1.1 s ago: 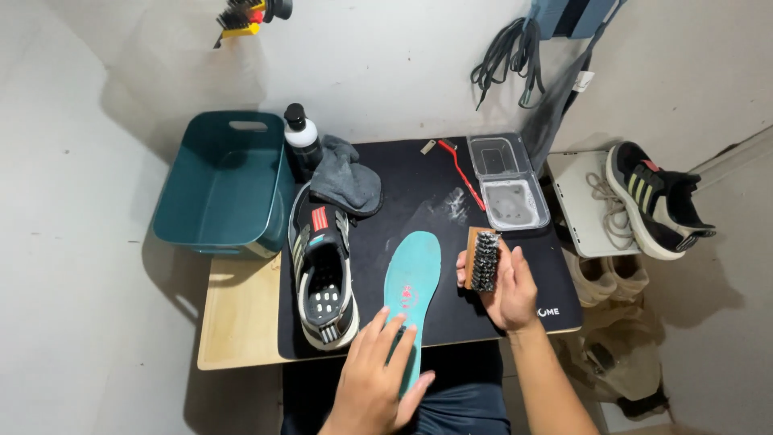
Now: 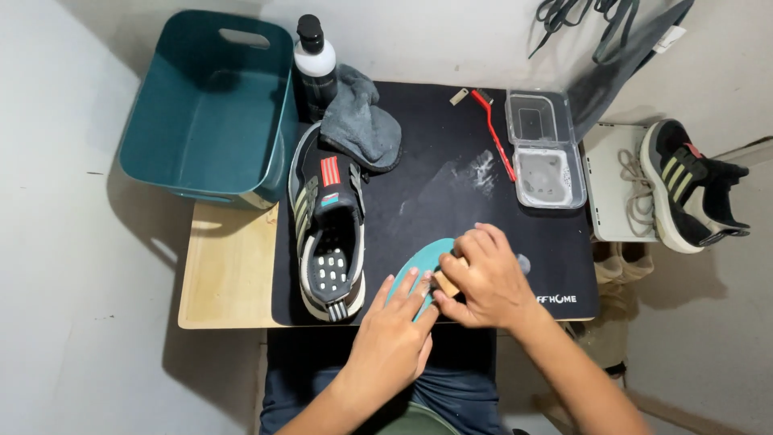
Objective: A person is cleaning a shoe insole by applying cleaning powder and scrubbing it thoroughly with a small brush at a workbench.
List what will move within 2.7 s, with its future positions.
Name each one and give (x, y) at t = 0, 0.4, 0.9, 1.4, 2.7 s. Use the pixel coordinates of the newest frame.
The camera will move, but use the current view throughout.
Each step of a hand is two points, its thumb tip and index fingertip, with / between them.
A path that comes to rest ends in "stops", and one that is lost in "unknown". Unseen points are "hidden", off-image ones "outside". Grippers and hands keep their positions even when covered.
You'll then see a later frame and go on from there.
wooden scrub brush: (454, 277) (459, 278) (481, 240) (472, 257) (475, 261)
right hand: (438, 287)/(451, 262) (443, 276)/(458, 261) (466, 245)/(481, 236) (455, 262)/(469, 250) (461, 266)/(477, 258)

